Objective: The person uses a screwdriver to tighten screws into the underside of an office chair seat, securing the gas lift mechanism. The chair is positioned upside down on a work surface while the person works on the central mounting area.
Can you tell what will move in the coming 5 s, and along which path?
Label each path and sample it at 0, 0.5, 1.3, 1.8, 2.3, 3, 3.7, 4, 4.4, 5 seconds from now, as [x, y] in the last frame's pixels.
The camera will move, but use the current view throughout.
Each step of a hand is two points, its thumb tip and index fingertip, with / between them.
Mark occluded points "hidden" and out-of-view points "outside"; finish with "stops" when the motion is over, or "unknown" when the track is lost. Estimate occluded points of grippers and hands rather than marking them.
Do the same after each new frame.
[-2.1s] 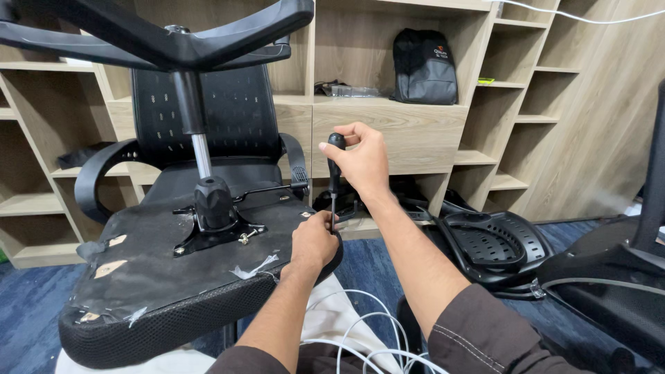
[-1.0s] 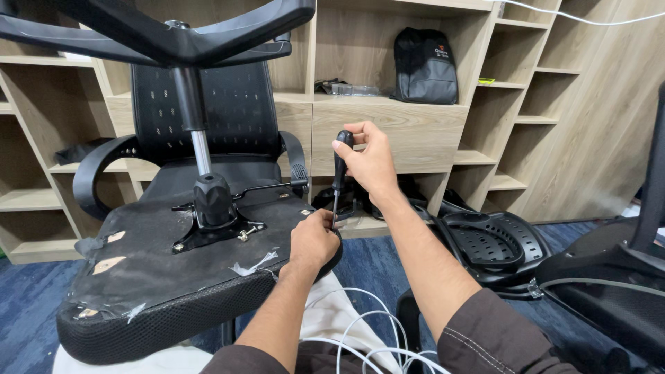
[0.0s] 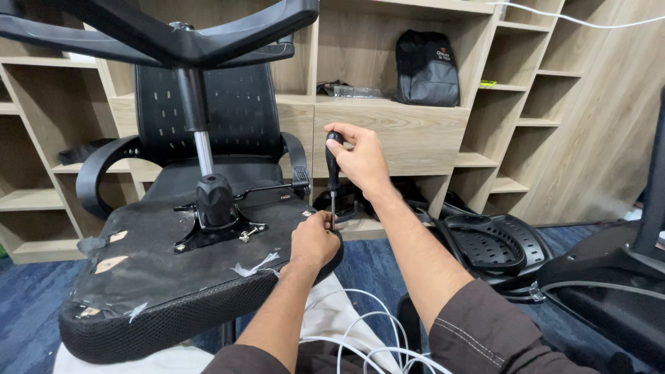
black-handled screwdriver: [334, 178] [340, 178] [179, 198] [97, 232] [70, 243] [62, 235] [83, 229] [80, 231] stops
left hand: [326, 233]/[333, 220] [330, 231]/[335, 220] [168, 259]/[164, 248] [100, 298]/[101, 284] [83, 311]/[90, 293] [78, 300]/[79, 291] [89, 297]/[93, 279] [86, 297]/[94, 278] stops
right hand: [330, 144]/[326, 129] [334, 143]/[345, 130] [177, 162]/[178, 139] [74, 195]/[70, 170] [34, 204]/[23, 179] [26, 199]/[12, 174] [55, 187]/[45, 162] [51, 184]/[39, 160] [53, 187]/[42, 161] [41, 190]/[39, 164]

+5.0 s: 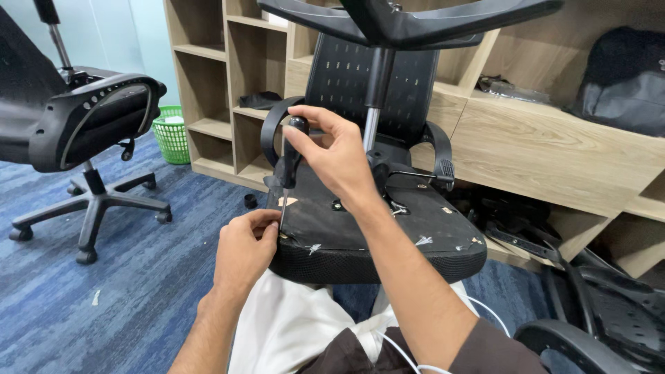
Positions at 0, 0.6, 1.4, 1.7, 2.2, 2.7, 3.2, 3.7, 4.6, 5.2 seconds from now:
left hand: [272, 223]/[278, 213] [277, 222]/[278, 212] [281, 215]/[276, 213] [280, 217]/[277, 211] [278, 216]/[278, 211] [277, 214]/[281, 209] [280, 211]/[278, 205] [283, 212]/[279, 206] stops
right hand: [285, 132]/[286, 110] [283, 122]/[290, 107] [284, 118]/[289, 109] [286, 115]/[280, 106] [286, 109]/[287, 108] [278, 105]/[273, 103] [281, 109]/[273, 93] [273, 111]/[273, 90] [275, 106]/[264, 92] [266, 119]/[268, 108]

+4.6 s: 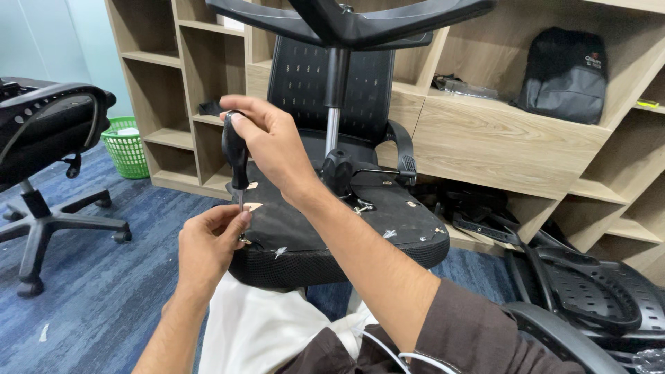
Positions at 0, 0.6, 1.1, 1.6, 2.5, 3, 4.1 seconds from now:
left hand: [249, 213]/[248, 209] [249, 216]/[243, 216] [251, 220]/[239, 220] [249, 221]/[245, 218] stops
right hand: [228, 112]/[217, 99] [221, 126]/[223, 115] [231, 113]/[229, 99] [236, 118]/[237, 107] [244, 116]/[240, 101] [247, 119]/[244, 103] [247, 114]/[248, 103]

